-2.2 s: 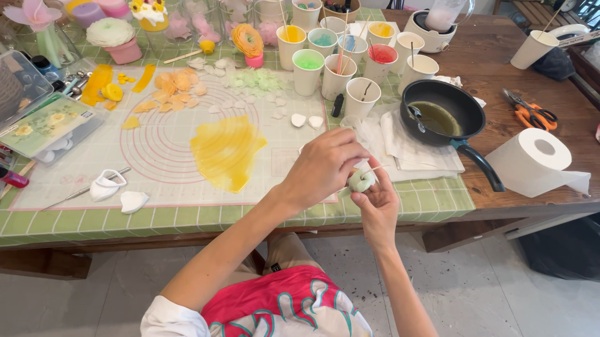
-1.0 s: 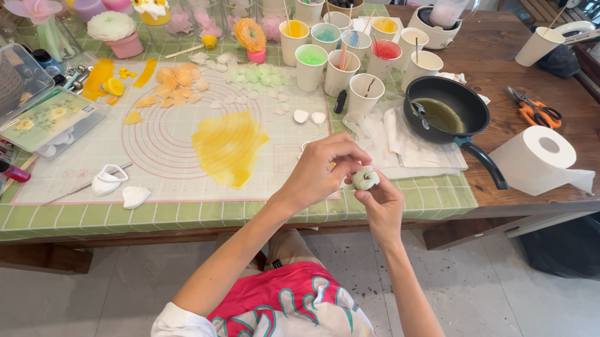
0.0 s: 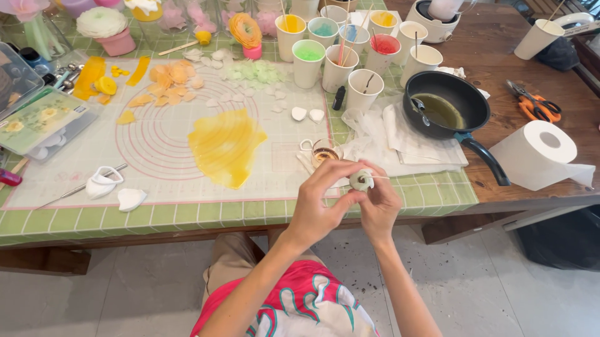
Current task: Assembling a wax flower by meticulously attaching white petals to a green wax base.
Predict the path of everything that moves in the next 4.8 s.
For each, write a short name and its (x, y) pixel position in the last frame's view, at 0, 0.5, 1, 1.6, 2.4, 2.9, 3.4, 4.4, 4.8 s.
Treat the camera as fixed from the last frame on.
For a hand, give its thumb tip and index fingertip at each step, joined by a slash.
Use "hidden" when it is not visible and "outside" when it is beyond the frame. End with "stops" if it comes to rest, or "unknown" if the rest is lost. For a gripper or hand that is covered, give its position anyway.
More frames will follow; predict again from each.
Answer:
pale green wax flower bud with wick: (362, 180) (360, 181) (357, 187) (354, 186) (369, 191) (368, 188) (383, 178) (379, 168) (379, 173)
left hand: (361, 196)/(360, 165) (362, 196)/(364, 166) (358, 202)/(360, 169) (352, 200)/(355, 172) (374, 213)/(368, 172) (373, 208)/(366, 173) (228, 88)/(230, 86) (323, 145)/(323, 146) (319, 147)/(320, 148)
right hand: (352, 189)/(363, 168) (356, 190)/(372, 177) (354, 195)/(368, 172) (347, 195)/(357, 170) (351, 191)/(377, 175) (356, 187)/(370, 170) (369, 184)/(376, 166) (377, 179)/(374, 164) (371, 183)/(378, 160)

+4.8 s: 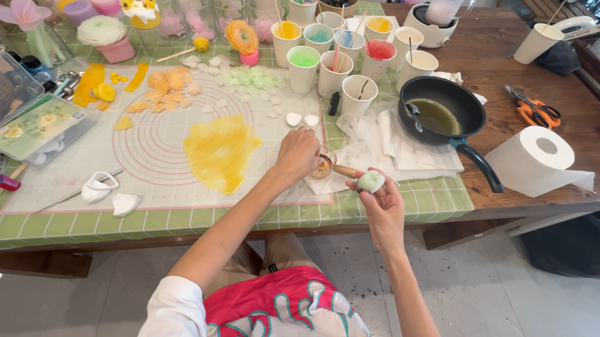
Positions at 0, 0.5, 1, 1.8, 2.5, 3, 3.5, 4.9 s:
pale green wax flower bud with wick: (370, 182) (369, 186) (360, 184) (360, 191) (361, 185) (356, 197) (351, 198) (354, 187)
white wax petal: hidden (319, 147) (357, 173) (368, 188) hidden hidden hidden hidden
left hand: (312, 155)/(313, 155) (317, 145)/(316, 145) (354, 167)/(352, 163) (354, 179)/(361, 177) (352, 193)/(358, 175) (349, 211)/(352, 185) (349, 217)/(347, 188) (205, 110)/(199, 108)
right hand: (361, 192)/(369, 169) (359, 195)/(369, 173) (351, 196)/(378, 157) (351, 201)/(362, 174) (351, 196)/(364, 173) (352, 203)/(368, 186) (351, 204)/(362, 187) (346, 190)/(350, 173)

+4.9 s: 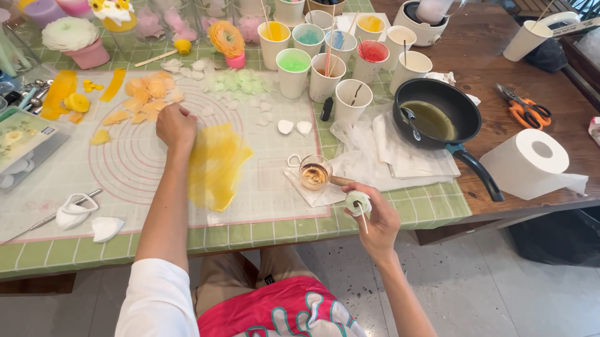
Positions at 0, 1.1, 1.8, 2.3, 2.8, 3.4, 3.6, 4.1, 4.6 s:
pale green wax flower bud with wick: (357, 202) (367, 198) (365, 199) (369, 198) (365, 198) (365, 201) (367, 201) (372, 199) (367, 202)
white wax petal: hidden hidden hidden (334, 167) (379, 199) (383, 211) (385, 213) hidden hidden
left hand: (194, 118)/(187, 116) (319, 165)/(319, 164) (312, 163)/(315, 161) (331, 156)/(328, 154) (364, 188)/(362, 185) (363, 193)/(367, 190) (360, 193)/(368, 187) (357, 203)/(363, 191) (364, 222)/(363, 193)
right hand: (348, 205)/(352, 188) (356, 208)/(370, 189) (354, 211)/(369, 188) (355, 210)/(373, 183) (351, 212)/(374, 174) (352, 211)/(365, 181) (354, 209)/(367, 184) (357, 206)/(370, 185) (355, 210)/(374, 187)

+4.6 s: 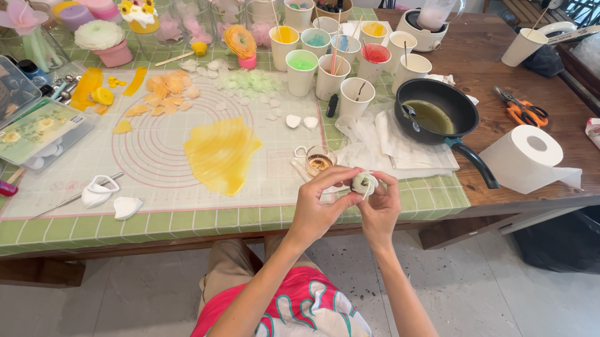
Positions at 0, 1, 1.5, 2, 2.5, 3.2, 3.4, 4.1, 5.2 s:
pale green wax flower bud with wick: (364, 183) (355, 186) (350, 181) (357, 176) (367, 168) (367, 178) (367, 178) (361, 183) (359, 185)
white wax petal: (221, 106) (221, 106) (218, 106) (216, 106) (322, 142) hidden hidden (368, 167) (370, 178)
left hand: (360, 199)/(359, 172) (350, 199)/(354, 170) (252, 103)/(255, 97) (219, 109)/(213, 105) (319, 142)/(321, 137) (312, 154)/(312, 152) (315, 147)/(316, 149) (357, 166)/(359, 162) (355, 173)/(357, 169)
right hand: (353, 193)/(371, 172) (347, 195)/(360, 172) (338, 192)/(343, 171) (345, 186)/(348, 169) (364, 178)/(357, 164) (358, 189)/(364, 172) (357, 190)/(366, 167) (351, 196)/(367, 159) (348, 197)/(357, 171)

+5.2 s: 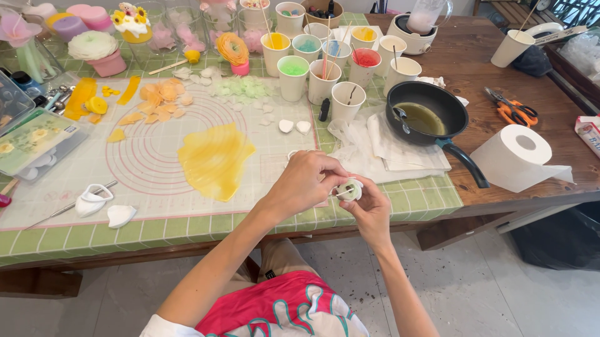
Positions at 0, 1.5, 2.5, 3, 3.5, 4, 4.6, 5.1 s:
pale green wax flower bud with wick: (350, 189) (354, 190) (358, 187) (351, 182) (363, 174) (367, 170) (366, 177) (362, 180)
white wax petal: (238, 107) (238, 107) hidden hidden (272, 118) (319, 153) stops
left hand: (344, 178)/(346, 174) (340, 188)/(354, 175) (260, 115)/(266, 104) (263, 119)/(259, 116) (273, 118)/(274, 114) (312, 155)/(311, 153) (310, 159)/(308, 157) (314, 148)/(313, 148)
right hand: (340, 201)/(348, 175) (347, 205)/(343, 180) (346, 197)/(348, 180) (341, 193)/(346, 171) (355, 182)/(353, 168) (368, 177)/(357, 168) (359, 188)/(360, 170) (352, 190)/(367, 164)

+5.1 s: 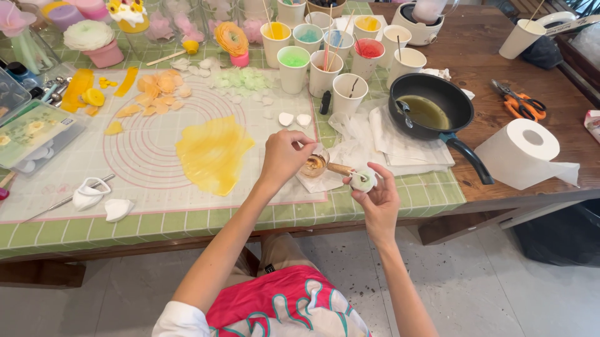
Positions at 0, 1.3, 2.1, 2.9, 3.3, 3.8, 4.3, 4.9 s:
pale green wax flower bud with wick: (363, 179) (360, 177) (350, 181) (345, 188) (345, 188) (349, 185) (351, 191) (354, 192)
white wax petal: (319, 148) (366, 168) hidden hidden hidden hidden hidden hidden
left hand: (314, 146)/(313, 145) (348, 174)/(356, 161) (338, 181)/(345, 168) (335, 185)/(338, 179) (331, 182)/(335, 177) (350, 199)/(344, 174) (350, 214)/(347, 176) (353, 207)/(353, 172)
right hand: (353, 190)/(368, 163) (348, 188)/(360, 162) (338, 190)/(350, 167) (332, 197)/(344, 171) (331, 197)/(342, 176) (338, 195)/(352, 171) (346, 203)/(354, 177) (349, 196)/(356, 176)

